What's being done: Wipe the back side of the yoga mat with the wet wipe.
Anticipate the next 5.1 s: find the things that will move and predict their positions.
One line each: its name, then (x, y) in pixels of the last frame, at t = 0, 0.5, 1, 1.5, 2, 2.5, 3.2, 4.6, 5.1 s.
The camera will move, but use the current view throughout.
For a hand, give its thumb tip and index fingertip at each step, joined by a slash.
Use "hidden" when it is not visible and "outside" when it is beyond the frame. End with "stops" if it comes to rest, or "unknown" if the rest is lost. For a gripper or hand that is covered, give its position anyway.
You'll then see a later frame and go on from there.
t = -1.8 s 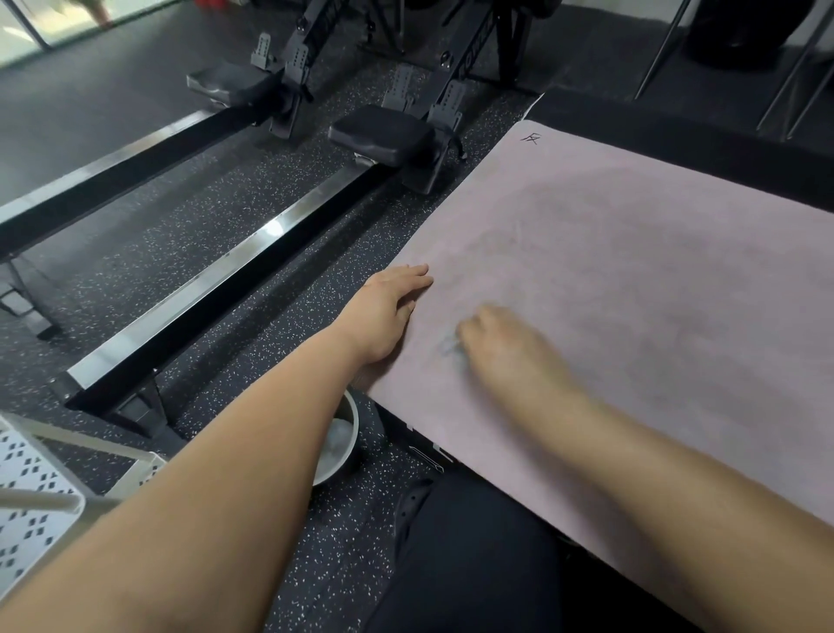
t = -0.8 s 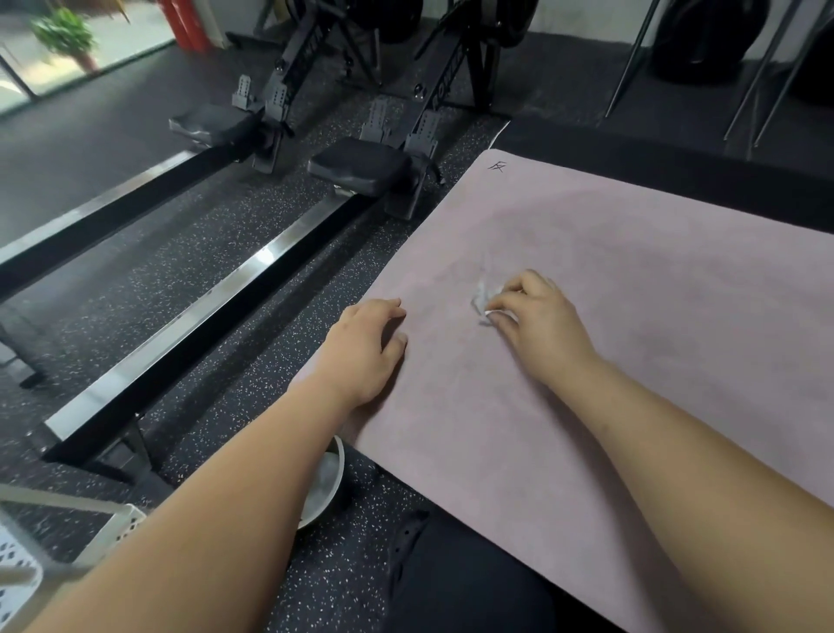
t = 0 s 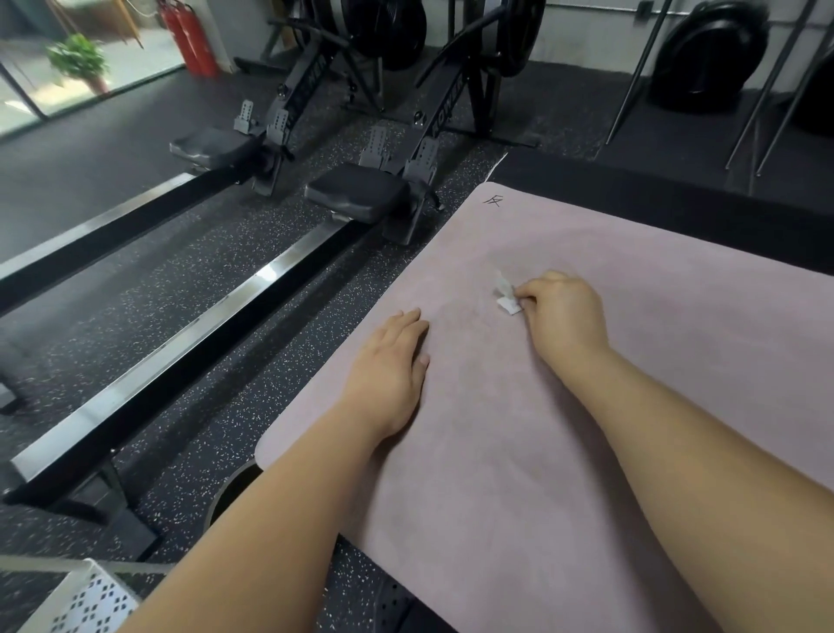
crumpled white wet wipe: (506, 295) (471, 298) (436, 332) (480, 289) (529, 258) (478, 277) (495, 261) (600, 204) (543, 227)
left hand: (422, 352)/(421, 322) (423, 355)/(422, 323) (423, 355)/(422, 328) (423, 354)/(422, 326) (469, 307)/(465, 295) (458, 303)/(467, 294) (459, 305)/(469, 291) (475, 287)/(486, 276) (478, 285)/(487, 276)
right hand: (533, 306)/(518, 301) (497, 306)/(491, 305) (459, 347)/(447, 347) (506, 300)/(493, 295) (545, 268)/(534, 264) (497, 288)/(495, 285) (524, 268)/(512, 264) (639, 225)/(630, 217) (577, 237)/(569, 234)

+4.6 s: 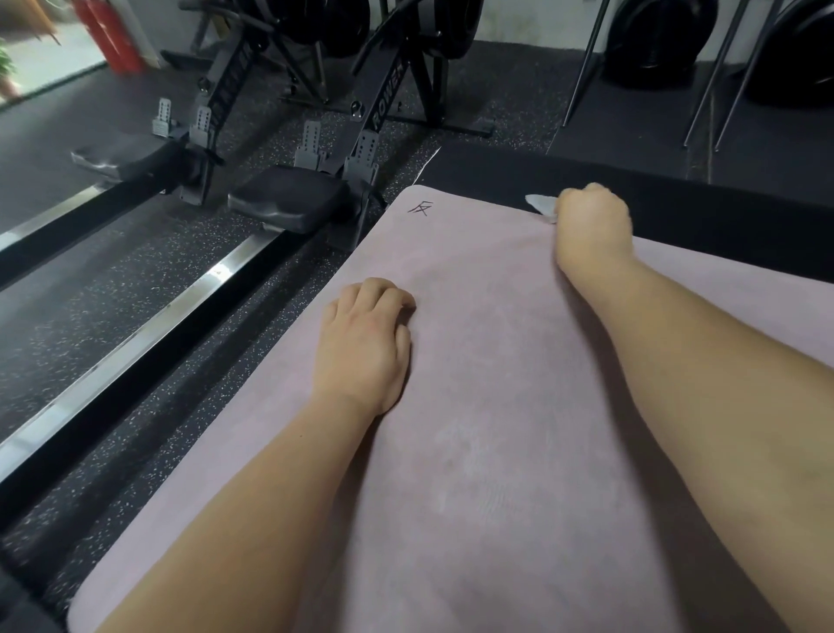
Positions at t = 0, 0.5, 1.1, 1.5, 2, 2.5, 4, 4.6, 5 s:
crumpled white wet wipe: (543, 206) (476, 240) (435, 269) (599, 236) (474, 281) (459, 291) (480, 316) (562, 318) (509, 347)
left hand: (392, 327)/(406, 310) (393, 326)/(407, 311) (394, 326)/(405, 313) (395, 325)/(406, 314) (395, 327)/(406, 315) (396, 327)/(406, 315) (397, 328)/(404, 321) (393, 382)/(394, 346) (394, 380)/(395, 345)
right hand: (591, 231)/(580, 220) (517, 251)/(508, 247) (467, 275)/(460, 271) (638, 271)/(625, 264) (500, 294)/(486, 289) (479, 310)/(464, 300) (495, 332)/(484, 317) (588, 339)/(576, 326) (522, 364)/(525, 362)

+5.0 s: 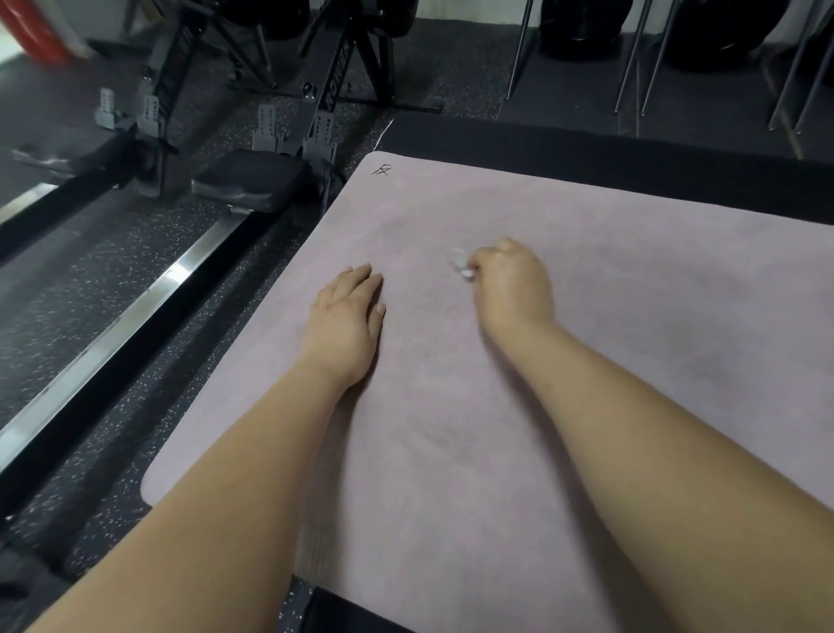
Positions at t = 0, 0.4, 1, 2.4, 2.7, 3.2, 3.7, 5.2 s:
crumpled white wet wipe: (463, 264) (437, 285) (490, 271) (480, 306) (470, 298) (463, 324) (496, 315) (434, 377)
left hand: (375, 304)/(373, 278) (375, 304)/(373, 278) (375, 304)/(373, 279) (375, 314)/(379, 294) (352, 360)/(356, 333) stops
right hand: (472, 272)/(477, 277) (452, 297)/(447, 293) (502, 286)/(498, 284) (498, 322)/(491, 316) (473, 336)/(474, 334) (474, 343)/(474, 338) (513, 334)/(507, 333) (447, 394)/(443, 385)

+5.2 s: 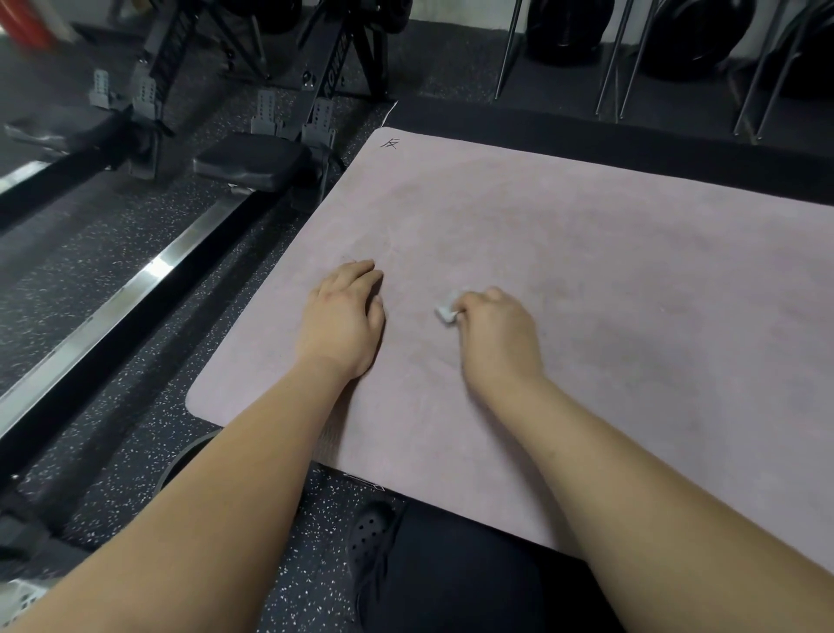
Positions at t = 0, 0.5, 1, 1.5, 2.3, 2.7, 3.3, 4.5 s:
crumpled white wet wipe: (448, 311) (477, 301) (402, 365) (409, 361) (456, 352) (382, 404) (378, 406) (397, 444)
left hand: (373, 300)/(376, 279) (373, 300)/(376, 277) (373, 301)/(376, 279) (373, 300)/(376, 280) (372, 300)/(375, 279) (373, 301)/(376, 278) (373, 300)/(377, 281) (384, 386)/(372, 336)
right hand: (460, 323)/(455, 318) (492, 308)/(494, 311) (412, 373)/(418, 375) (426, 376)/(415, 364) (480, 390)/(465, 361) (399, 422)/(392, 414) (385, 412)/(386, 418) (404, 461)/(393, 449)

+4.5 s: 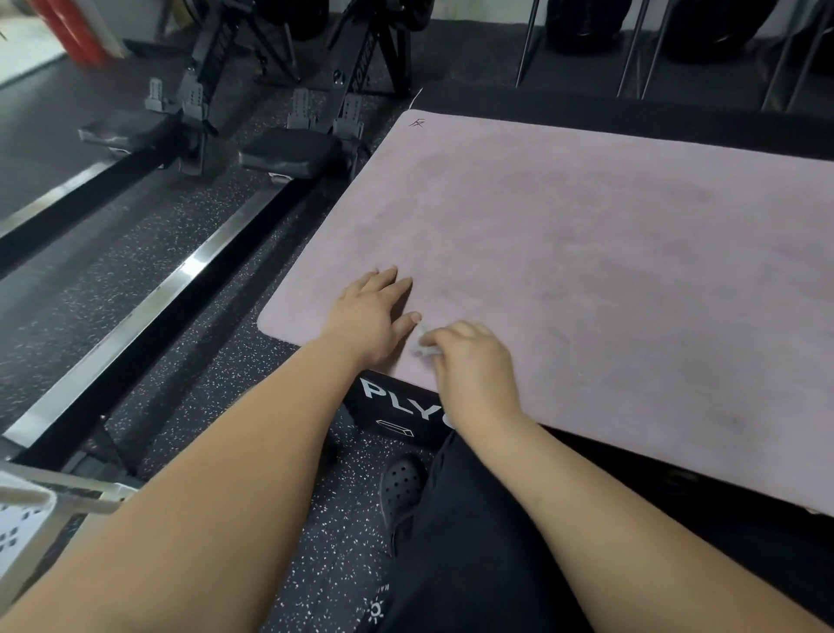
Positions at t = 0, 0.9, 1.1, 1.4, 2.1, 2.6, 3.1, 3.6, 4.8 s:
crumpled white wet wipe: (427, 348) (481, 321) (430, 354) (498, 311) (523, 312) (526, 326) (481, 378) (506, 342) (546, 254)
left hand: (415, 312)/(405, 275) (415, 311)/(405, 274) (415, 311)/(403, 275) (415, 310)/(403, 273) (474, 326)/(465, 279) (480, 332)/(472, 287) (480, 332)/(472, 287) (480, 333)/(472, 289) (501, 268)/(485, 233)
right hand: (434, 363)/(424, 352) (490, 336)/(488, 328) (448, 395)/(437, 386) (523, 324)/(524, 321) (542, 337)/(542, 325) (547, 352)/(545, 337) (506, 433)/(500, 415) (508, 369)/(507, 352) (572, 263)/(568, 257)

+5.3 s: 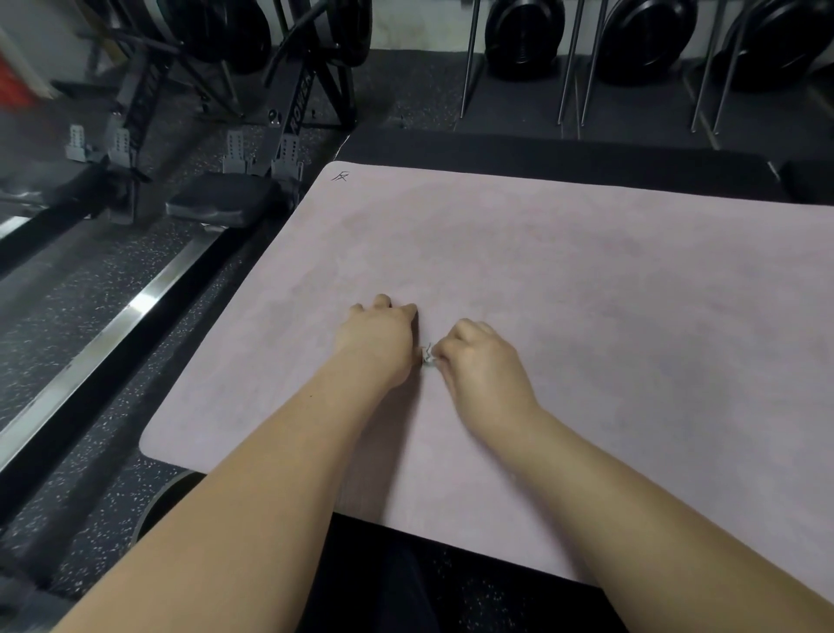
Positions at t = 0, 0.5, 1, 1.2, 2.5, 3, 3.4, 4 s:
crumpled white wet wipe: (430, 354) (438, 321) (480, 280) (422, 309) (460, 255) (498, 233) (496, 230) (518, 217)
left hand: (417, 352)/(402, 327) (425, 350)/(406, 325) (426, 349)/(408, 317) (427, 348)/(412, 314) (454, 314)/(432, 265) (453, 315)/(433, 264) (454, 313)/(432, 264) (472, 297)/(444, 250)
right hand: (440, 364)/(441, 365) (444, 330)/(444, 332) (494, 287)/(494, 286) (428, 320)/(431, 319) (468, 261)/(469, 263) (514, 242)/(512, 241) (515, 239)/(513, 237) (537, 223)/(530, 219)

